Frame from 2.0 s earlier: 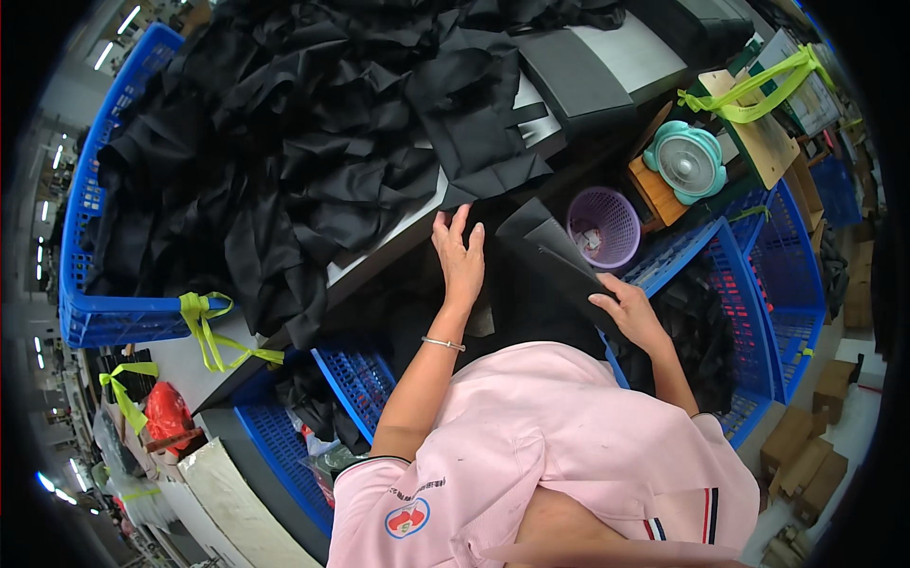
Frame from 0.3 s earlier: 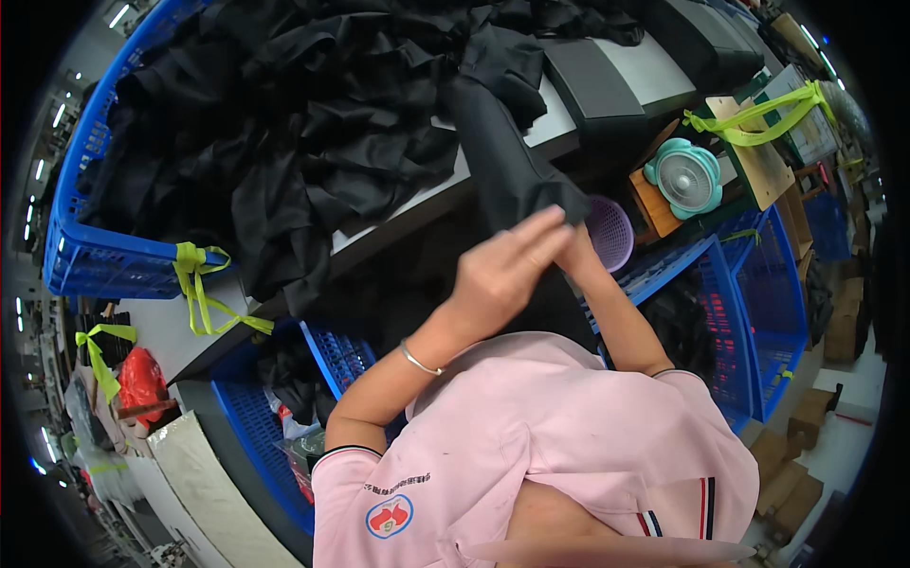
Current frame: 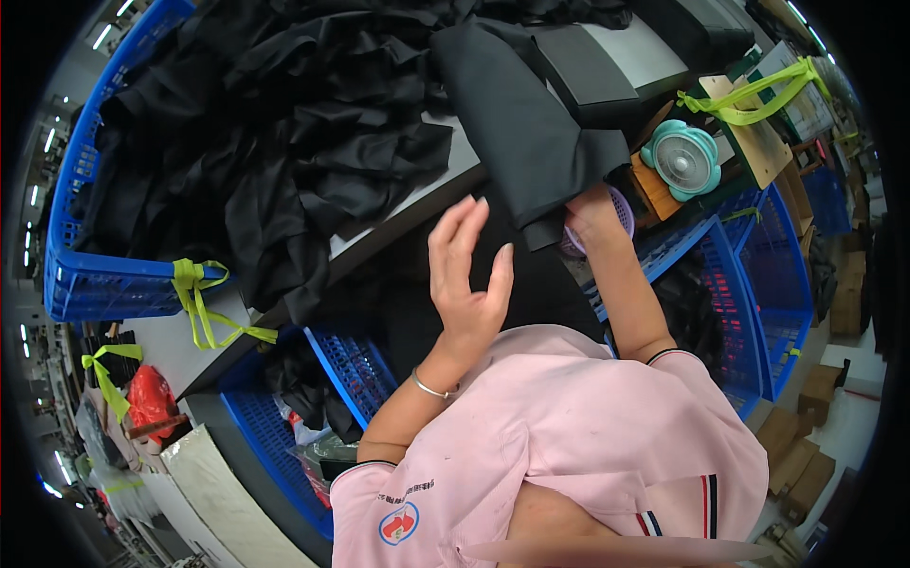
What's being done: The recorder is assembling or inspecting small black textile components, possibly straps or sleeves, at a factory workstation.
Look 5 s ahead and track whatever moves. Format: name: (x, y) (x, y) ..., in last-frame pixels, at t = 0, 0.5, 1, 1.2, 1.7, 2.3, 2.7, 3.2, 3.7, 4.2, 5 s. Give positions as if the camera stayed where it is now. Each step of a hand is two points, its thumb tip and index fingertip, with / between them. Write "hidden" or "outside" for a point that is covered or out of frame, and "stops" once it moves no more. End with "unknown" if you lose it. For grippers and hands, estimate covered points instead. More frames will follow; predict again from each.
black fabric sleeve with straps: (519, 131) (518, 119) (512, 126) (512, 128) (507, 138) (533, 133) (505, 132) (487, 123) (478, 154) (445, 210) (487, 227)
left hand: (500, 252)/(486, 207) (466, 230)/(467, 239) (493, 217)/(475, 177) (501, 216)/(490, 176) (512, 228)/(496, 176) (473, 237)/(463, 197) (459, 228)/(466, 214) (487, 222)/(493, 225) (471, 245)/(464, 244) (431, 224)/(443, 218) (464, 236)/(473, 229)
right hand: (539, 148)/(538, 137) (533, 148)/(535, 132) (530, 136)/(516, 126) (532, 146)/(510, 133) (530, 155)/(506, 154) (504, 172)/(522, 132) (483, 202)/(477, 193) (469, 200)/(466, 184) (467, 199)/(464, 174) (539, 257)/(536, 255) (548, 238)/(541, 218)

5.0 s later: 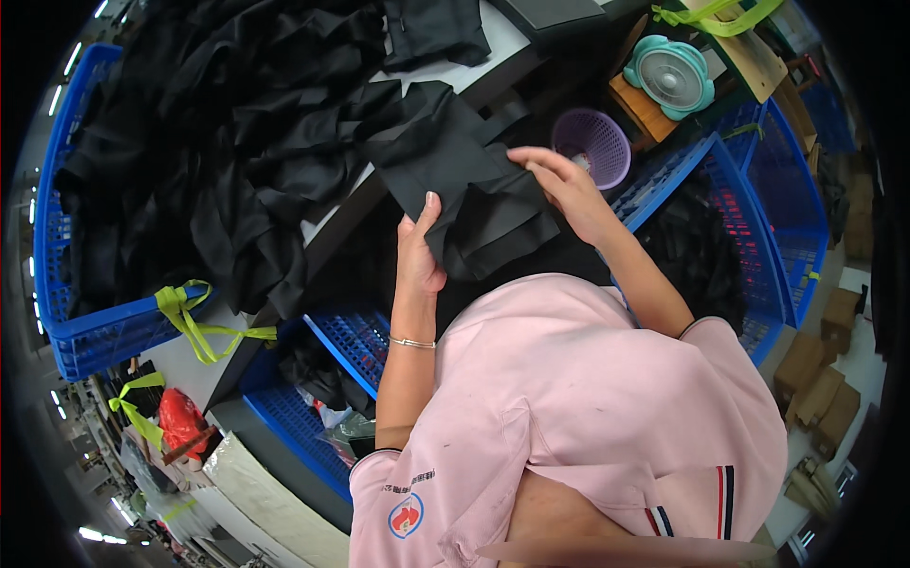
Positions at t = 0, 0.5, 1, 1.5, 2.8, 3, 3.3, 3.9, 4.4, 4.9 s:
black fabric sleeve with straps: (458, 177) (485, 197) (491, 205) (489, 203) (501, 204) (516, 207) (538, 213) (731, 321) (685, 284) (685, 284)
left hand: (431, 194)/(443, 183) (466, 210)/(471, 209) (460, 202)/(469, 207) (456, 283)/(456, 283) (429, 267)/(429, 263) (441, 266)/(440, 259) (453, 261)/(450, 253) (454, 245)/(456, 237) (441, 258)/(446, 254) (444, 261)/(450, 259)
right hand: (523, 179)/(513, 157) (580, 251)/(580, 248) (516, 132)/(519, 116) (534, 144)/(540, 130) (550, 168)/(563, 164) (569, 188)/(571, 179) (583, 206)/(575, 200) (702, 354)/(703, 347) (649, 297)/(666, 289) (672, 296)/(678, 296)

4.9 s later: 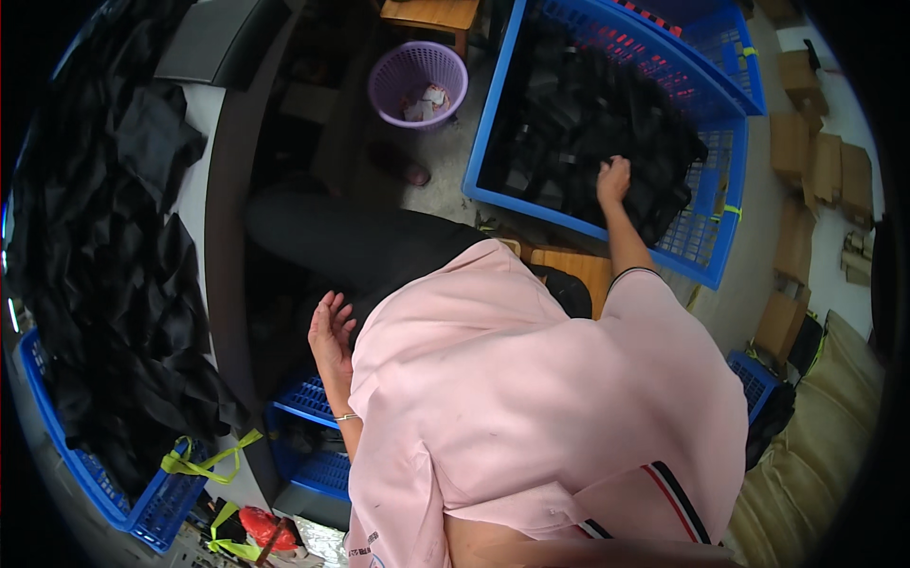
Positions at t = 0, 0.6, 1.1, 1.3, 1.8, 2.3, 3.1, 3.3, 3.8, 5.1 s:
black fabric sleeve with straps: (156, 139) (156, 139) (156, 139) (140, 152) (180, 203) (187, 223) (241, 213) (231, 214) (253, 187) (236, 320)
left hand: (321, 302)/(331, 293) (326, 302)/(336, 291) (309, 299)/(316, 285) (276, 307)/(279, 289) (212, 228)/(190, 224) (210, 227)/(209, 226) (315, 286)/(301, 277) (301, 285)/(292, 284) (294, 287)/(287, 279) (189, 331)/(192, 329)
right hand: (603, 165)/(610, 160) (501, 128)/(497, 118) (197, 146)/(185, 146) (168, 143)/(173, 140) (239, 197)/(254, 202) (245, 233)/(236, 231) (241, 201)/(233, 200) (229, 191)/(219, 192) (220, 146)/(210, 149) (231, 272)/(221, 272)

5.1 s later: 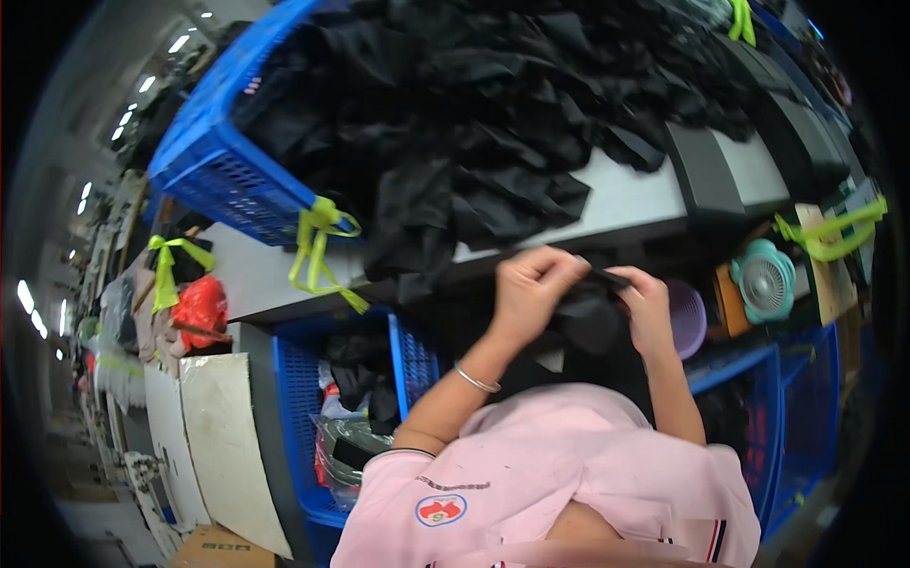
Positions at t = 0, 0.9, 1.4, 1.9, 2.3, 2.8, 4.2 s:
black fabric sleeve with straps: (590, 310) (577, 346) (531, 315) (563, 316) (538, 295) (565, 295) (639, 210)
left hand: (579, 268)/(578, 270) (577, 339)/(592, 332) (541, 254)/(566, 245) (573, 312)/(567, 271) (558, 300)/(554, 269) (521, 301)/(537, 282) (642, 210)/(644, 212)
right hand: (612, 289)/(607, 277) (510, 341)/(504, 344) (581, 285)/(583, 279) (616, 229)/(605, 243) (608, 280)/(620, 237) (649, 309)/(652, 307) (657, 226)/(665, 222)

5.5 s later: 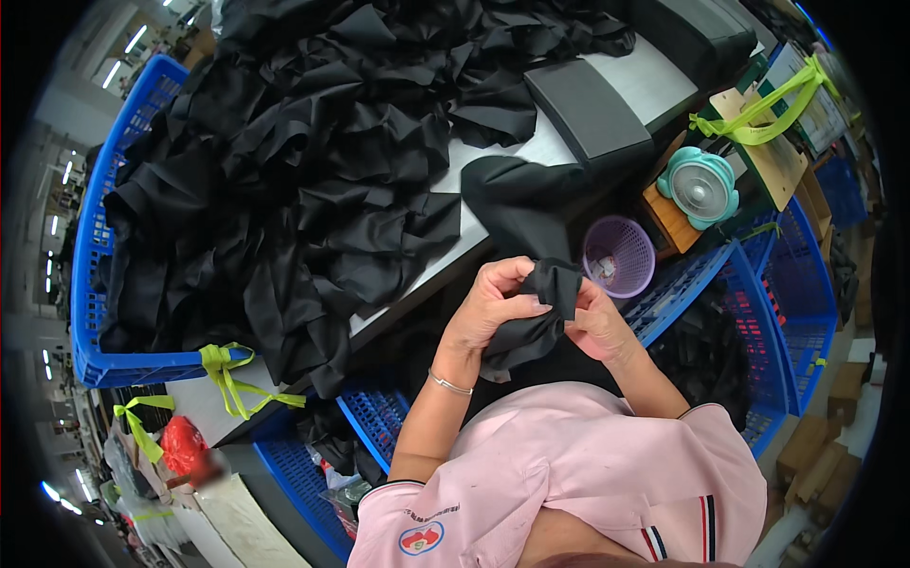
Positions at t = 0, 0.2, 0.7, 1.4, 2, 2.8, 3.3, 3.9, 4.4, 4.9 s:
black fabric sleeve with straps: (529, 256) (531, 219) (523, 199) (491, 144) (498, 171) (500, 174) (500, 174) (500, 174) (511, 165) (519, 215)
stiff dark gray insert sheet: (586, 109) (586, 109) (586, 109) (586, 109) (586, 109) (496, 125) (440, 311) (549, 309) (550, 308) hidden
left hand: (540, 307)/(540, 290) (544, 259)/(543, 247) (477, 233)/(484, 217) (482, 219)/(478, 204) (510, 151)/(505, 112) (526, 264)/(491, 179) (442, 317)/(466, 277) (501, 289)/(495, 268) (513, 253)/(523, 235) (503, 327)/(493, 297)
right hand: (558, 323)/(543, 283) (550, 281)/(552, 245) (588, 215)/(593, 195) (546, 192)/(527, 173) (576, 147)/(582, 126) (603, 231)/(596, 211) (519, 330)/(521, 324) (585, 338)/(579, 310) (555, 292)/(555, 267) (539, 277)/(541, 251)

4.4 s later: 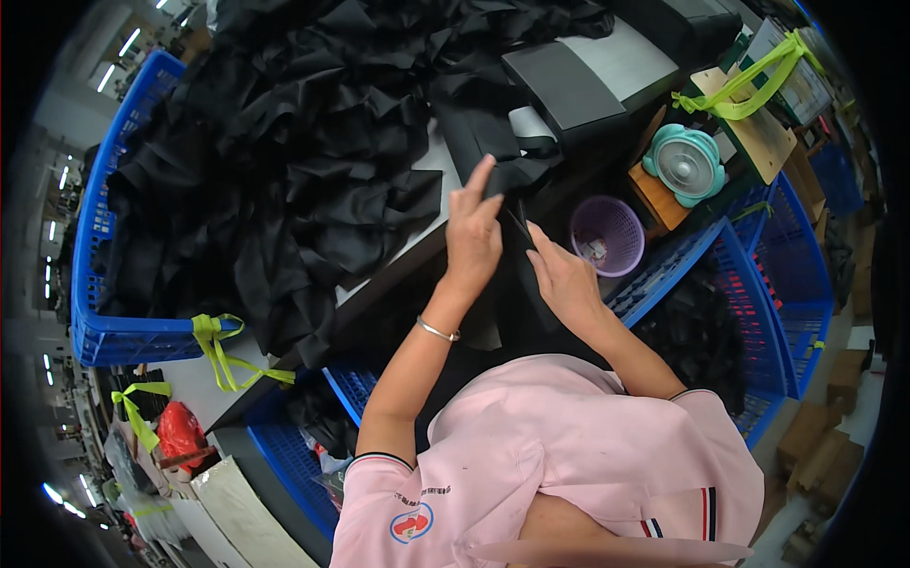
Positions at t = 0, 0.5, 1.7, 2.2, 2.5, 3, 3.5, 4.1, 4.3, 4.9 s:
black fabric sleeve with straps: (486, 135) (492, 177) (499, 191) (519, 171) (493, 159) (510, 140) (481, 176) (499, 223) (491, 240) (487, 281)
left hand: (490, 217)/(500, 199) (480, 284)/(464, 247) (499, 279)/(484, 222) (492, 277)/(465, 220) (455, 257)/(449, 230) (493, 237)/(505, 224) (475, 255)/(455, 236) (450, 275)/(459, 235) (452, 277)/(461, 240) (438, 278)/(459, 268)
right hand: (534, 254)/(533, 231) (517, 239)/(518, 213) (531, 216)/(506, 207) (537, 200)/(515, 185) (504, 220)/(494, 200) (482, 220)/(480, 207) (471, 237)/(475, 232) (491, 302)/(480, 278) (496, 320)/(484, 298) (512, 261)/(511, 255)

